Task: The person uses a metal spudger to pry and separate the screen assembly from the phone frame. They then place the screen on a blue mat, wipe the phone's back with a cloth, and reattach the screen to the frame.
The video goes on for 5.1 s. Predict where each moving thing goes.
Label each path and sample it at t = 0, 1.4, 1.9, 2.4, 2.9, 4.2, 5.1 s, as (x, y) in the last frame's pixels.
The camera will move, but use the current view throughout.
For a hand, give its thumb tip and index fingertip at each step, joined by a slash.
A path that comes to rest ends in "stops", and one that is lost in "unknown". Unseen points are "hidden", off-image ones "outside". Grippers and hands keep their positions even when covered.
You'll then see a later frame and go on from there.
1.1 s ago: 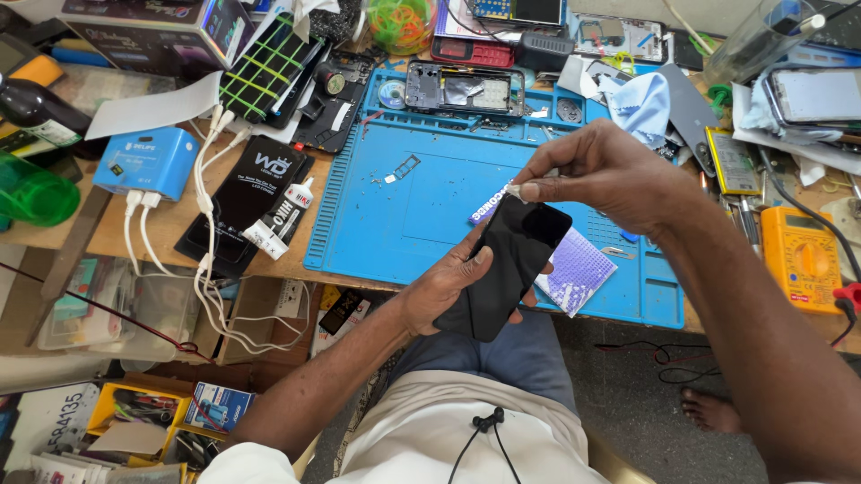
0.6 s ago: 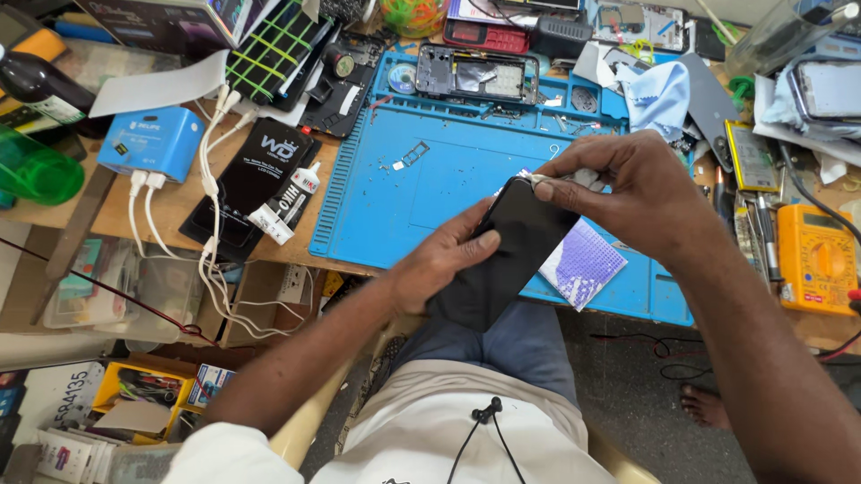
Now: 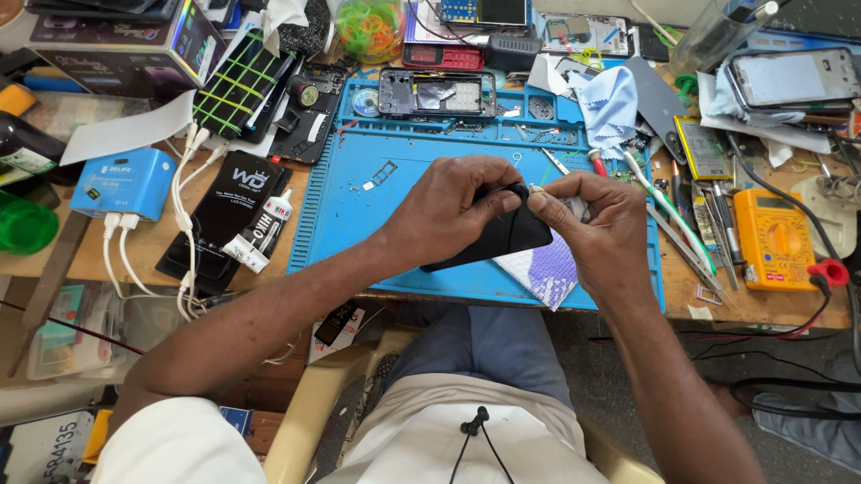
black smartphone with open back: (495, 234) (500, 227) (504, 213) (498, 213) (488, 215) (546, 199) (509, 250)
small grey-white wiping cloth: (562, 202) (569, 198) (581, 194) (579, 185) (551, 195) hidden hidden
purple and white bubble-wrap sleeve: (545, 266) (545, 266) (545, 266) (545, 266) (545, 266) (545, 266) (490, 269)
left hand: (514, 202)/(511, 189) (538, 206)/(534, 184) (539, 210)/(531, 194) (537, 205)/(526, 187) (523, 191)/(516, 174) (504, 157)/(513, 136) (464, 266)/(501, 192)
right hand: (529, 200)/(536, 204) (567, 192)/(568, 183) (557, 204)/(566, 195) (546, 192)/(559, 190) (538, 190)/(542, 189) (581, 258)/(596, 226) (516, 300)/(532, 248)

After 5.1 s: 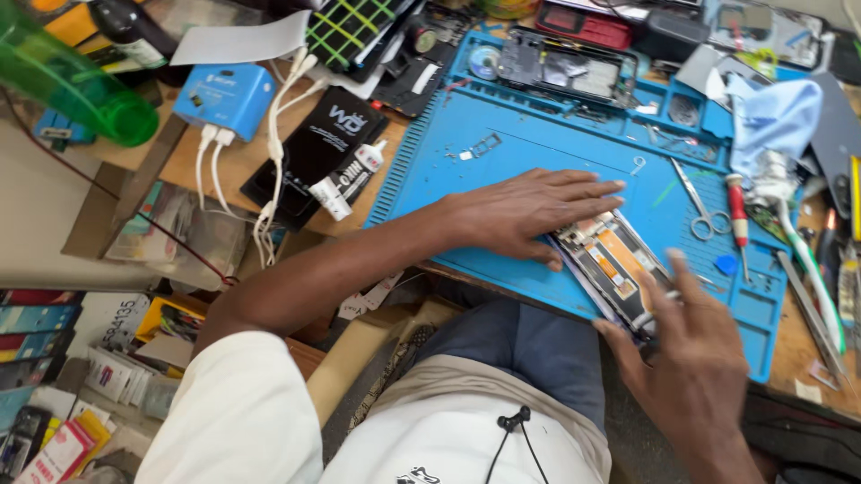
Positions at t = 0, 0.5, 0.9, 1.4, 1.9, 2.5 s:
black smartphone with open back: (609, 266) (569, 243) (574, 237) (557, 231) (562, 235) (565, 226)
purple and white bubble-wrap sleeve: (581, 280) (569, 211) (563, 202) stops
left hand: (549, 267)/(619, 200) (524, 269)/(542, 207) (515, 248)/(537, 211) (507, 241)/(523, 216) (525, 267)/(547, 244) (508, 273)/(534, 255)
right hand: (603, 322)/(642, 274) (610, 306)/(628, 235) (596, 291)/(628, 223) (556, 247)/(552, 218) (627, 264)/(616, 258) (631, 277)/(618, 266)

